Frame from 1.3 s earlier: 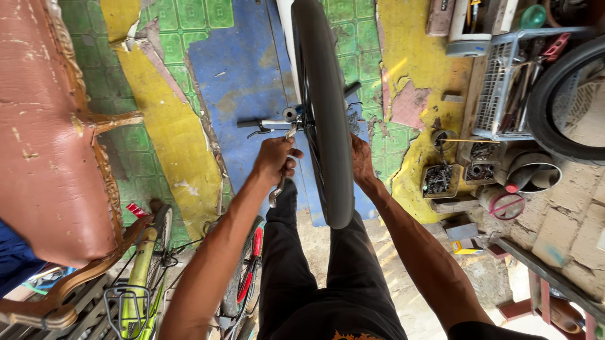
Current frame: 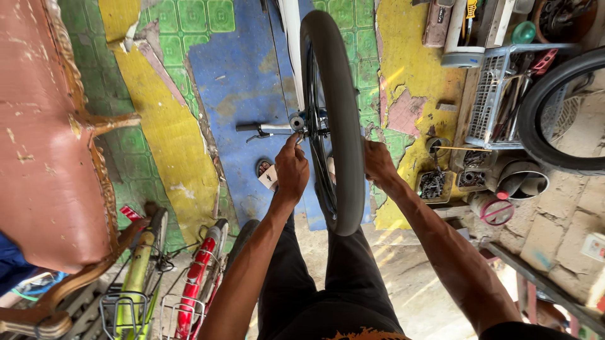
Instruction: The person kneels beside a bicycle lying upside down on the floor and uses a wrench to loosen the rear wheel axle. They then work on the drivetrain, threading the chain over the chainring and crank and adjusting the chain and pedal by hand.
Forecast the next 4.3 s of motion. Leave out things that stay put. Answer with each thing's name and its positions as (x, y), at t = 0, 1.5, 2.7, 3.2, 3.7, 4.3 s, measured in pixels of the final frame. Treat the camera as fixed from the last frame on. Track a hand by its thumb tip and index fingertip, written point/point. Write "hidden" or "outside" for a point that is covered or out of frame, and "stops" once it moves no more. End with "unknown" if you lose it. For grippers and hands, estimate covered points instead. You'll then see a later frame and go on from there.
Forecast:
silver combination wrench: (299, 141) (298, 143) hidden hidden (275, 157) (333, 209)
left hand: (299, 135)/(301, 115) (301, 130)/(305, 121) (299, 140)/(295, 113) (298, 137)/(295, 110) (274, 147)/(275, 134) (318, 185)/(331, 174)
right hand: (351, 133)/(347, 147) (330, 138)/(326, 149) (343, 129)/(349, 156) (341, 129)/(344, 157) (334, 143)/(344, 155) (336, 231)/(338, 217)

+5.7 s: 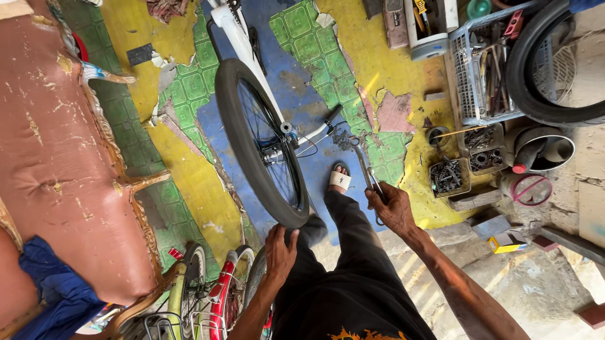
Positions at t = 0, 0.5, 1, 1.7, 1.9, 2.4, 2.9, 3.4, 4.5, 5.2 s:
silver combination wrench: (376, 189) (387, 217) (413, 243) (443, 210) (454, 200) (489, 189) (475, 172) (438, 134) outside outside
long silver ring wrench: (368, 181) (378, 212) (404, 242) (443, 220) (455, 207) (490, 195) (475, 175) (431, 132) outside (408, 2)
left hand: (301, 225)/(287, 215) (278, 231)/(266, 223) (276, 214)/(270, 207) (286, 232)/(256, 220) (291, 196)/(252, 191) (304, 208)/(288, 214) (298, 199)/(265, 204) (267, 149)/(235, 153) (245, 120)/(213, 135) (386, 65)/(375, 63)
right hand: (365, 189)/(366, 194) (370, 215)/(370, 220) (394, 241)/(393, 241) (434, 218)/(431, 224) (447, 208)/(444, 216) (480, 194)/(480, 202) (464, 178)/(467, 185) (432, 141)/(435, 145) outside outside

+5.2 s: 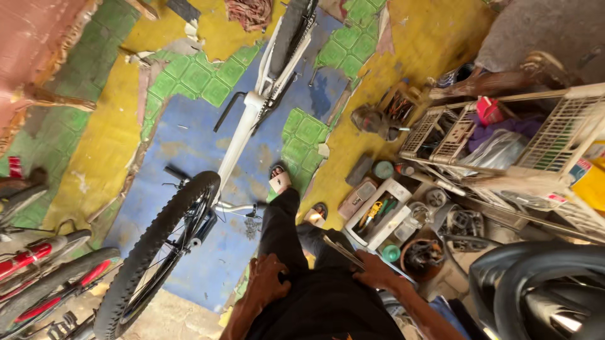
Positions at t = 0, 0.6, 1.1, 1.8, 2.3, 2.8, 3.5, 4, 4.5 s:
silver combination wrench: (345, 252) (338, 235) (368, 189) (362, 207) (363, 233) (340, 128) (326, 98) stops
long silver ring wrench: (342, 252) (335, 235) (362, 190) (359, 210) (360, 235) (339, 128) (327, 103) stops
bicycle chain: (282, 87) (282, 87) (282, 87) (282, 87) (282, 87) (282, 87) (282, 87) (286, 63) (263, 66)
left hand: (290, 281)/(287, 270) (279, 257)/(276, 251) (321, 232)/(319, 221) (309, 242)/(306, 229) (314, 266)/(307, 258) (279, 124)/(271, 114) (277, 89)/(269, 88) (271, 80)/(266, 81) (262, 79)/(258, 79)
right hand: (350, 275)/(349, 261) (349, 242)/(347, 233) (379, 195)/(375, 190) (369, 213)/(367, 209) (377, 241)/(374, 238) (339, 128)/(345, 132) (313, 63)/(316, 59) (315, 20)/(314, 11) (288, 66)/(282, 60)

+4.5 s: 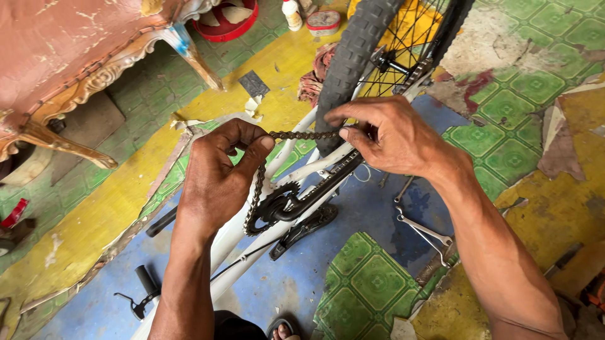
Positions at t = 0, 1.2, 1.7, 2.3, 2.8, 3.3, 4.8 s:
bicycle chain: (302, 135) (293, 148) (288, 164) (285, 146) (288, 143) (290, 137) (323, 131)
left hand: (270, 140)/(266, 143) (253, 171)/(245, 172) (252, 166)/(244, 153) (254, 158)/(239, 148) (262, 154)/(247, 151) (270, 150)/(249, 143) (310, 164)/(303, 137)
right hand: (347, 136)/(335, 121) (343, 131)/(333, 122) (340, 133)/(329, 125) (335, 138)/(325, 133) (331, 132)/(323, 123) (340, 123)/(330, 112) (336, 111)/(332, 101)

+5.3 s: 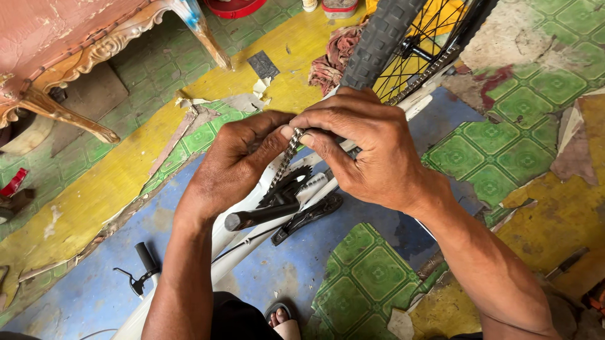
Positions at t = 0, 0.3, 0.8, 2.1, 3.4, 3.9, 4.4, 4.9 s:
bicycle chain: (288, 156) (279, 165) (284, 165) (260, 192) (249, 189) (263, 187) stops
left hand: (290, 134)/(300, 129) (272, 162)/(277, 170) (261, 190)/(260, 184) (249, 225)/(251, 196) (237, 221)/(233, 203) (262, 232)/(246, 212) (259, 230)/(250, 212) (256, 235)/(252, 213)
right hand: (308, 135)/(300, 121) (284, 161)/(277, 151) (310, 168)/(296, 147) (283, 183)/(274, 176) (274, 170)/(269, 167) (278, 171)/(276, 164) stops

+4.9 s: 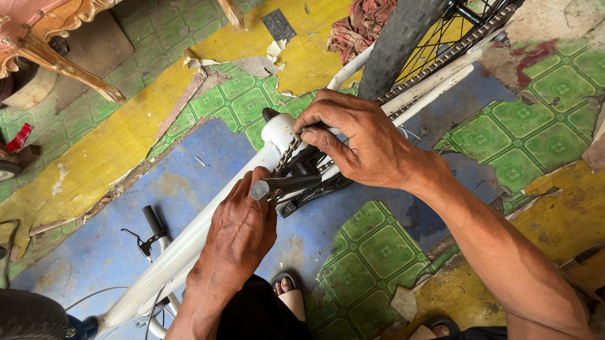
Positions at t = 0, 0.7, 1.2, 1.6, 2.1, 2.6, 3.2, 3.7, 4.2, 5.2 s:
bicycle chain: (286, 157) (285, 155) (284, 157) (279, 157) (274, 158) (282, 133) (300, 125) (315, 114) (313, 115) (278, 163)
left hand: (271, 206)/(268, 183) (270, 201)/(260, 183) (269, 199)/(259, 183) (260, 204)/(253, 183) (253, 191)/(249, 176) (265, 150)/(254, 152) (303, 150)/(297, 139) (309, 152)/(306, 139) (289, 144)/(293, 138) (233, 197)/(239, 193)
right hand: (303, 137)/(302, 131) (303, 137)/(302, 131) (302, 137)/(301, 131) (302, 137)/(301, 131) (304, 136)/(302, 130) (317, 122)/(314, 115) (313, 114)/(303, 109) (336, 95)/(327, 90) (339, 93)/(329, 91) (310, 153)/(298, 139)

